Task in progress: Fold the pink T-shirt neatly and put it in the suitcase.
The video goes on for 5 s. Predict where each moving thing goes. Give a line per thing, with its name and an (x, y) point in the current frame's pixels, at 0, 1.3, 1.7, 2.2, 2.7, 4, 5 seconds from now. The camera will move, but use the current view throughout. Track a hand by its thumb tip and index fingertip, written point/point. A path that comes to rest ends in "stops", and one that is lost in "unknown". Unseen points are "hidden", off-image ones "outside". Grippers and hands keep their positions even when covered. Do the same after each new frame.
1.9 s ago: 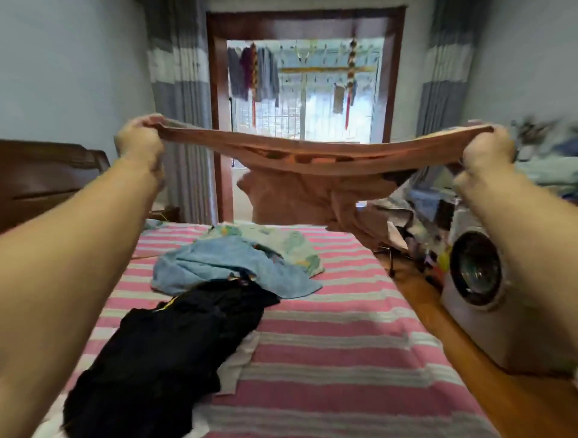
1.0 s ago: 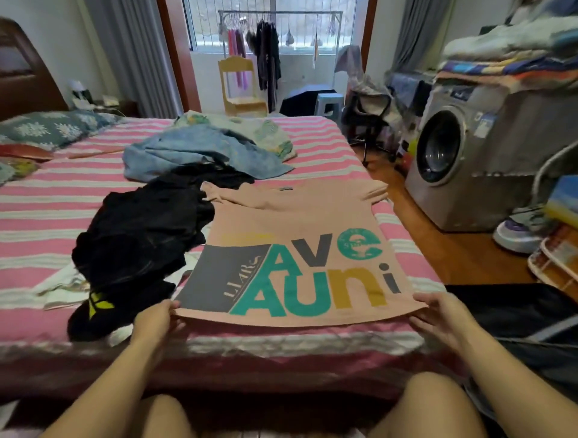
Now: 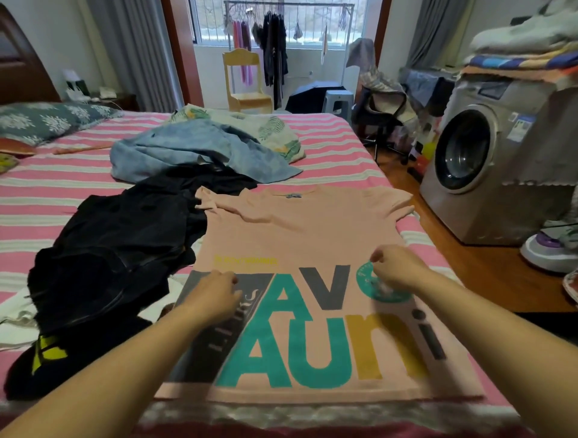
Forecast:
pink printed T-shirt: (305, 275) (315, 255) (317, 253) (317, 256) (316, 256) (294, 261) (295, 261)
left hand: (237, 289)/(234, 282) (306, 228)/(302, 216) (306, 229)/(302, 218) (306, 229)/(301, 218) (306, 229)/(301, 218) (290, 220)/(298, 214) (283, 236)/(290, 219)
right hand: (376, 265)/(371, 260) (414, 204)/(423, 209) (418, 206)/(421, 217) (423, 214)/(432, 224) (413, 216)/(420, 220) (359, 241)/(356, 229) (348, 234)/(347, 235)

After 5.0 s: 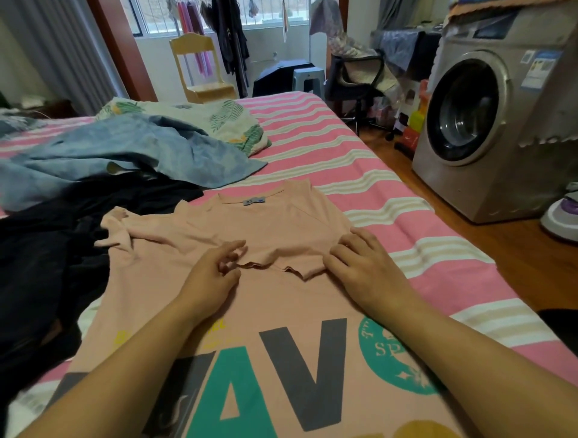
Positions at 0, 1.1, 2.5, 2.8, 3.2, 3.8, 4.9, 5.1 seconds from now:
pink printed T-shirt: (257, 312) (303, 351) (164, 401) (141, 421) (138, 436) outside (192, 387) (225, 337)
left hand: (236, 272)/(244, 242) (291, 245)/(276, 243) (129, 436)/outside outside outside outside (134, 404)/(139, 406) (167, 275)/(171, 271)
right hand: (337, 257)/(335, 257) (470, 392)/(504, 407) outside outside outside outside (322, 331)/(301, 320) (267, 236)/(269, 226)

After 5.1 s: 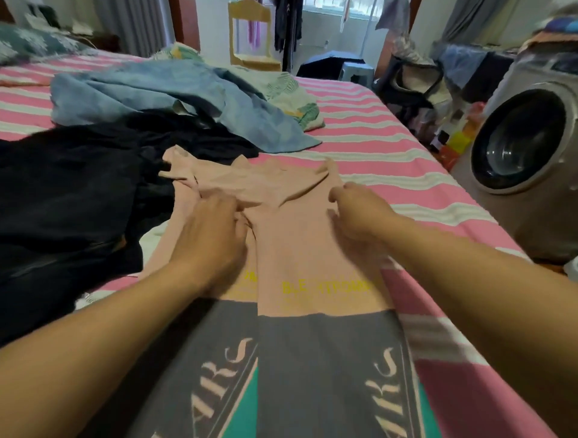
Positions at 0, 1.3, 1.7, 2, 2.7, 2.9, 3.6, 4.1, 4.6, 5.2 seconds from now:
pink printed T-shirt: (275, 294) (281, 253) (285, 251) (280, 265) (263, 275) (267, 276) (285, 257) (284, 214) (298, 251) (290, 247)
left hand: (237, 218)/(240, 216) (231, 167)/(228, 167) (283, 242)/(267, 258) (268, 276)/(262, 290) outside outside (240, 208)/(235, 231) (249, 185)/(238, 183) (289, 226)/(283, 210) (278, 221)/(269, 217)
right hand: (332, 208)/(333, 199) (318, 163)/(332, 169) (323, 188)/(319, 185) (334, 190)/(336, 181) outside outside (236, 173)/(226, 170) (261, 144)/(261, 144) (325, 184)/(327, 186) (281, 166)/(291, 164)

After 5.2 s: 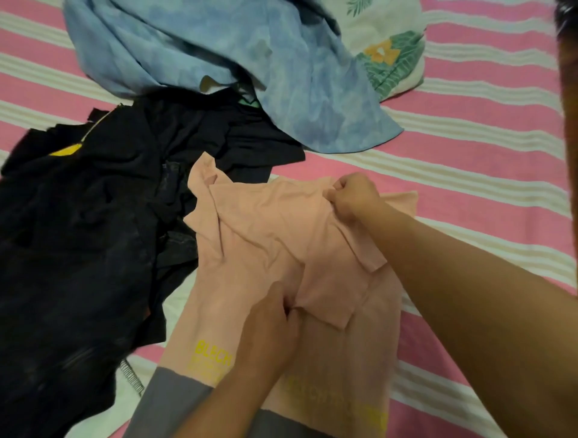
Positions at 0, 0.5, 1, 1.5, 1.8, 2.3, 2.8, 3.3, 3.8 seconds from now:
pink printed T-shirt: (303, 343) (285, 335) (282, 331) (253, 337) (251, 335) (277, 346) (265, 373) (281, 377) (276, 384)
left hand: (298, 307)/(286, 311) (220, 216)/(195, 215) (165, 264)/(148, 258) (162, 276)/(159, 248) (167, 285)/(165, 292) (195, 298)/(202, 285) (200, 324)/(204, 326) outside/(153, 388) outside
right hand: (327, 191)/(339, 199) (308, 250)/(323, 221) (306, 249)/(323, 224) (159, 201)/(178, 190) (192, 154)/(181, 165) (235, 170)/(221, 156) (278, 174)/(263, 175) (374, 296)/(364, 298) (302, 295)/(320, 302)

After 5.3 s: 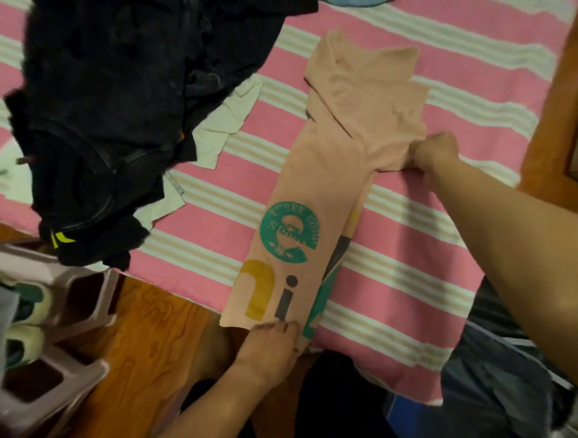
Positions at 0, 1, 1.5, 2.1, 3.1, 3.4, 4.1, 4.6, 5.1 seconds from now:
pink printed T-shirt: (321, 194) (323, 192) (334, 174) (333, 155) (341, 144) (339, 146) (279, 158) (291, 173) (289, 181)
left hand: (296, 342)/(295, 326) (254, 253)/(253, 254) (321, 155)/(321, 134) (310, 87)/(333, 75) (347, 100)/(345, 74) (364, 77)/(357, 79) (259, 75)/(265, 64) (269, 256)/(260, 247) (268, 288)/(249, 262)
right hand: (417, 149)/(419, 143) (389, 189)/(388, 194) (403, 111)/(410, 122) (400, 84)/(411, 88) (446, 88)/(428, 105) (421, 94)/(421, 100) (362, 123)/(369, 119) (452, 86)/(445, 89) (453, 133)/(439, 127)

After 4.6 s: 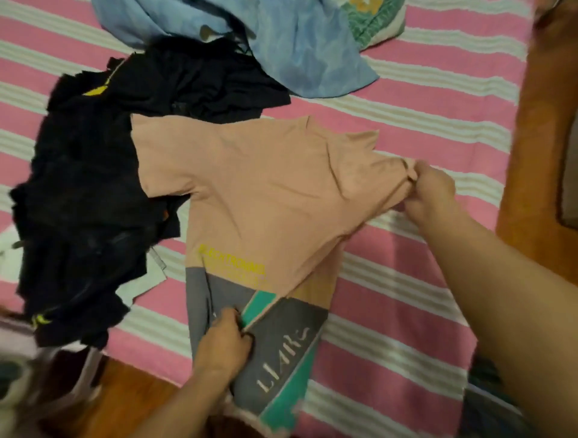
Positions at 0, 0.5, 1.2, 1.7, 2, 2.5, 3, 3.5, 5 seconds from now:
pink printed T-shirt: (266, 248) (265, 256) (299, 264) (307, 268) (318, 270) (308, 270) (311, 271) (292, 271) (271, 255)
left hand: (246, 333)/(237, 323) (244, 372)/(226, 341) outside/(400, 428) outside outside outside outside outside (278, 343)/(275, 327)
right hand: (411, 165)/(404, 168) (420, 206)/(407, 199) (533, 183)/(521, 181) (482, 224)/(493, 228) (502, 230)/(499, 224) (494, 232)/(481, 222) (519, 246)/(512, 245) (451, 167)/(444, 168) (366, 208)/(367, 203)

